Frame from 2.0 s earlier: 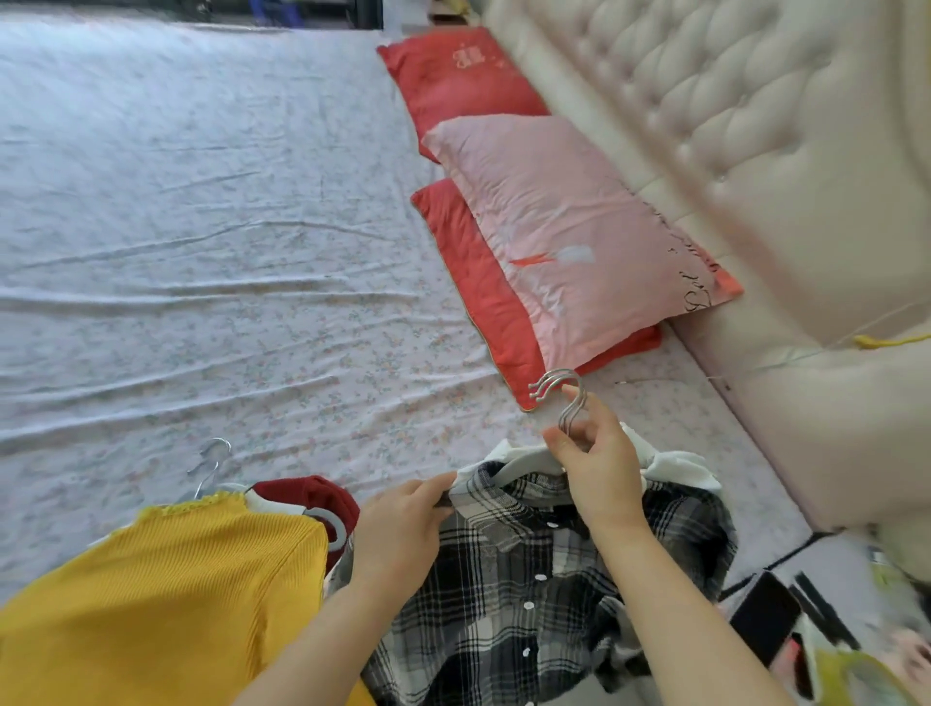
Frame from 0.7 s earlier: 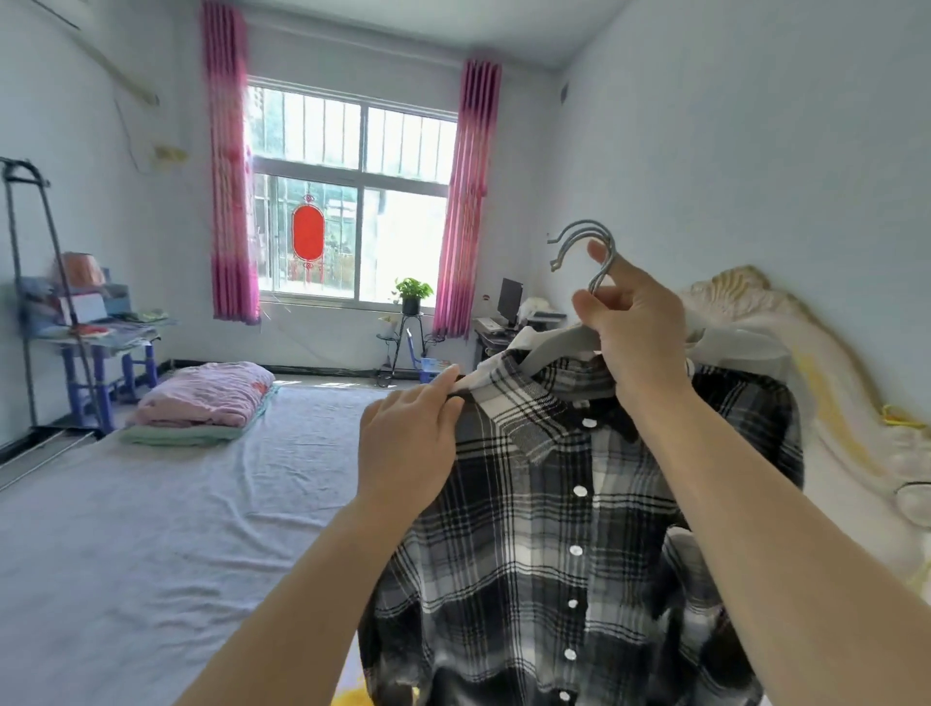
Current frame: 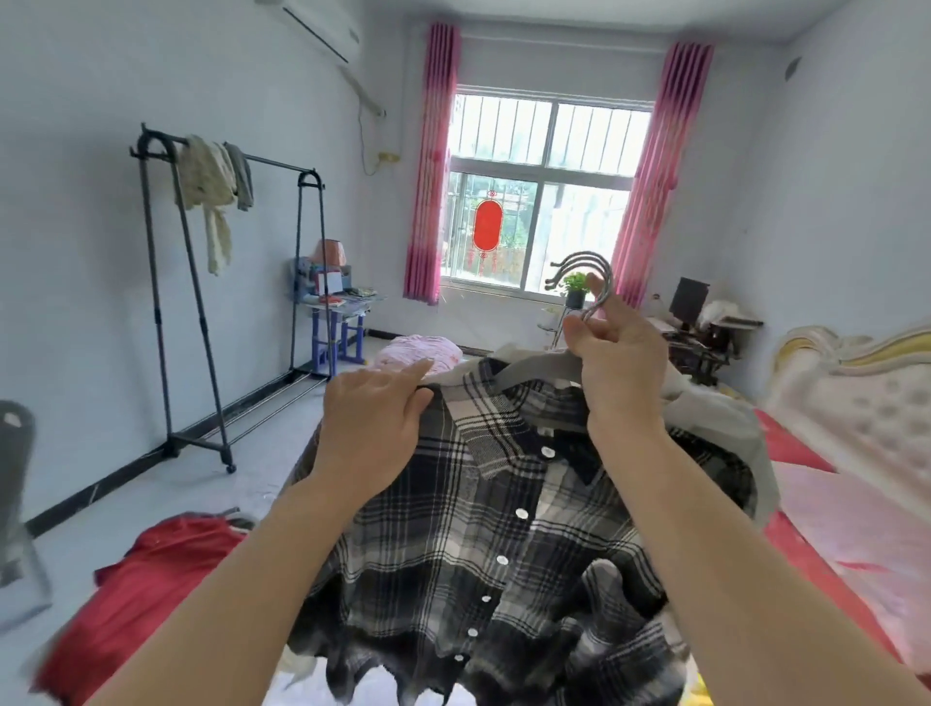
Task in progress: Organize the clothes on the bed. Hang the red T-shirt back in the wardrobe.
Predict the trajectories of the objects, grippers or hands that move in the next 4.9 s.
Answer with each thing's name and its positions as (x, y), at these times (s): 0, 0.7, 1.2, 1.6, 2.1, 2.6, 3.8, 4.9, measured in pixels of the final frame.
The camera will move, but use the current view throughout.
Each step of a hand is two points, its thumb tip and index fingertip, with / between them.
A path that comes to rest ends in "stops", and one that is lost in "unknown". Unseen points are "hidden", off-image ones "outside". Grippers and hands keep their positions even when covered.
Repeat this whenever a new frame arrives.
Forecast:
plaid and white shirts on hangers: (509, 553) outside (358, 631) (395, 605) (385, 654) (379, 665) stops
red T-shirt on hanger: (138, 590) (138, 590) (138, 590) (138, 590) (138, 590) (138, 590) (138, 590) (202, 606)
left hand: (424, 382)/(428, 350) (246, 530)/(259, 503) (323, 503)/(331, 489) (371, 482)/(375, 474) (384, 529)/(385, 518) (389, 528)/(393, 516) (218, 515)/(228, 495) (189, 522)/(196, 511)
right hand: (562, 315)/(580, 275) (364, 466)/(386, 431) (400, 472)/(408, 449) (432, 462)/(435, 448) (428, 520)/(445, 518) (422, 542)/(439, 538) (273, 529)/(296, 519) (254, 527)/(265, 520)

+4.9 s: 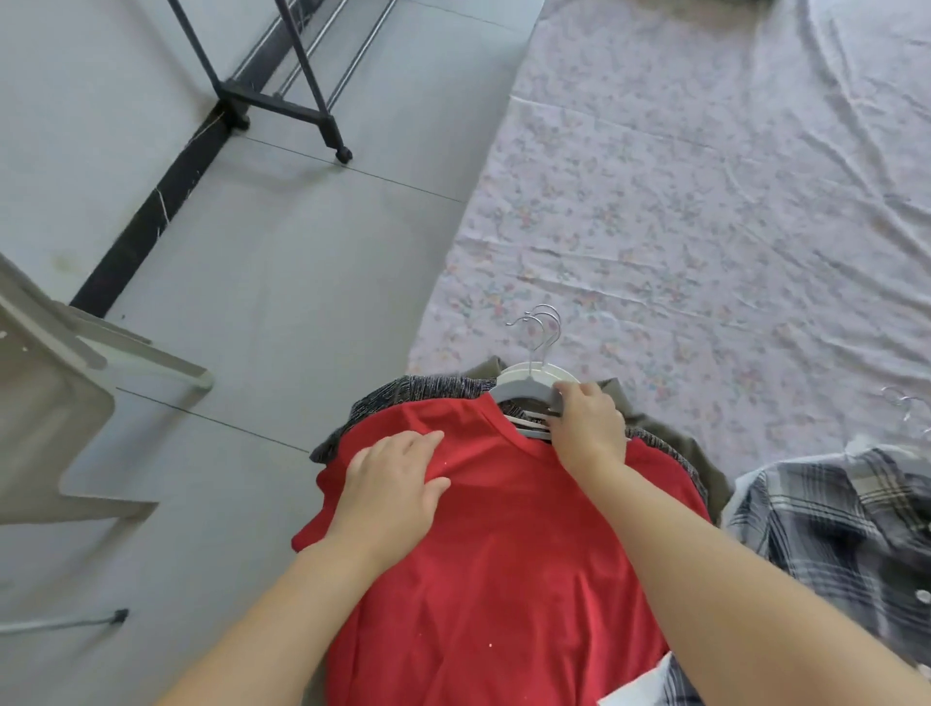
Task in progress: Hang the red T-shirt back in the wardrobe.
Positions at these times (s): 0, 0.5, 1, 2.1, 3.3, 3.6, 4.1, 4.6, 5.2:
red T-shirt on hanger: (502, 560) (492, 625) outside hidden hidden hidden hidden hidden hidden
left hand: (448, 465)/(441, 416) (425, 491)/(398, 402) unknown
right hand: (551, 413)/(559, 387) (512, 488)/(489, 426) unknown

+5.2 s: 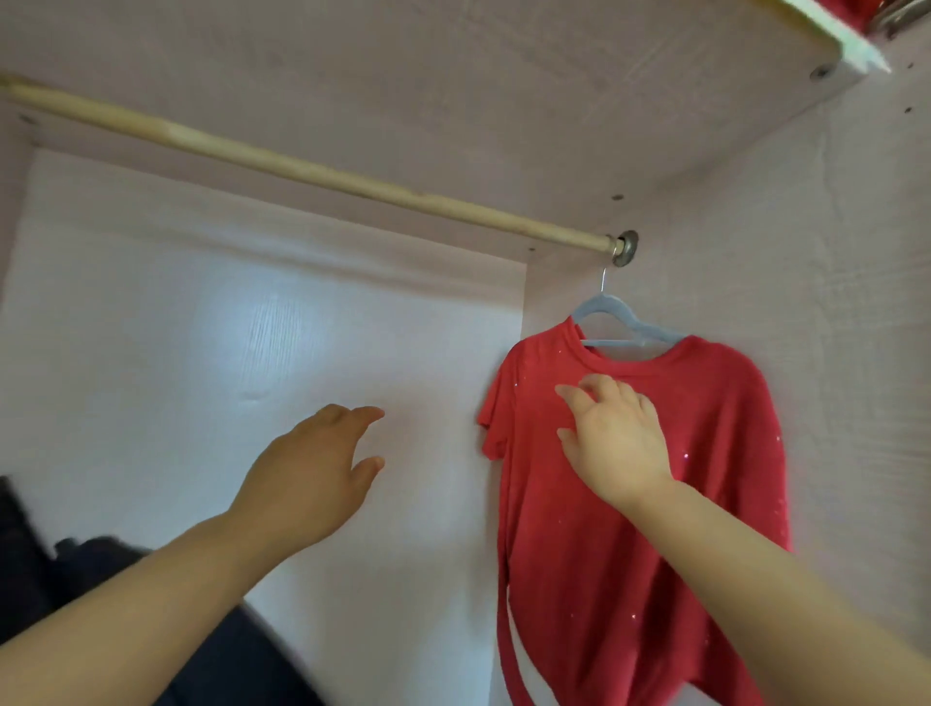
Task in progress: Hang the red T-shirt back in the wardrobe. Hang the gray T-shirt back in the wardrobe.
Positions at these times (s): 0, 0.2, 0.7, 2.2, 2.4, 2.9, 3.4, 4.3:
left hand: (385, 440)/(385, 386) (310, 580)/(311, 508) outside unknown
right hand: (558, 424)/(556, 376) (461, 570)/(461, 510) outside unknown

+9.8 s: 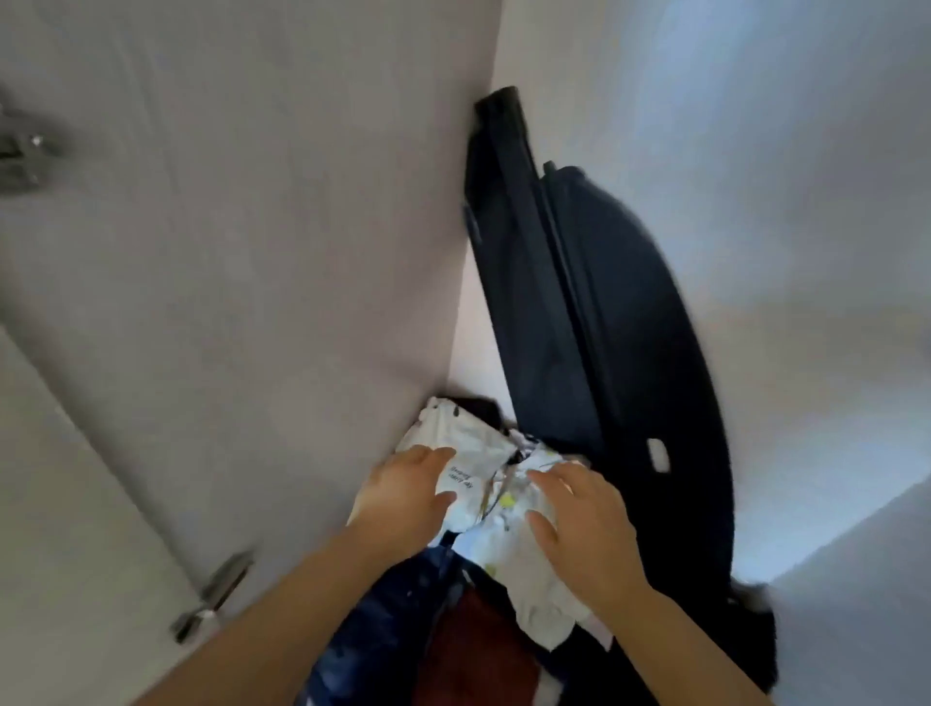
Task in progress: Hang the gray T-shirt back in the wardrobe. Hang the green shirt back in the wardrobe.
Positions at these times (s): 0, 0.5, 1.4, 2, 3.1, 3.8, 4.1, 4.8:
left hand: (453, 479)/(453, 434) outside unknown
right hand: (527, 526)/(529, 484) outside unknown

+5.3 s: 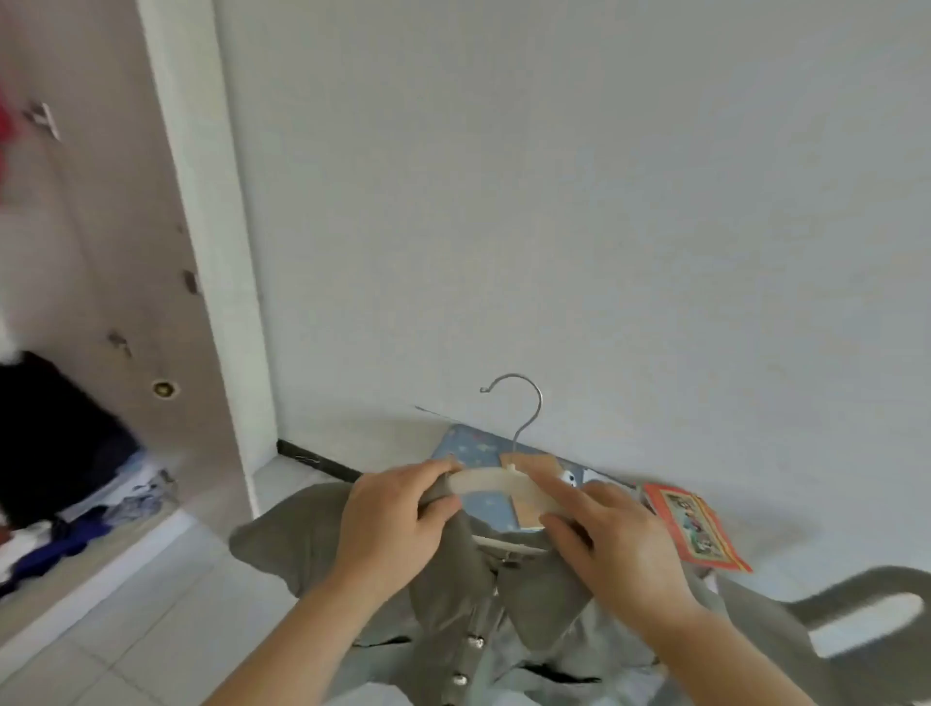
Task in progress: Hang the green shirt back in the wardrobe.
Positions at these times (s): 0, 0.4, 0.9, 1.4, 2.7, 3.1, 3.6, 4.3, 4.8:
green button shirt on hanger: (487, 626) (278, 496) (115, 399) outside outside outside outside hidden hidden
left hand: (458, 494)/(460, 463) (188, 384)/(178, 348) outside outside outside outside outside outside outside
right hand: (545, 519)/(532, 475) (274, 365)/(257, 342) (75, 277)/(22, 234) outside outside outside outside outside outside

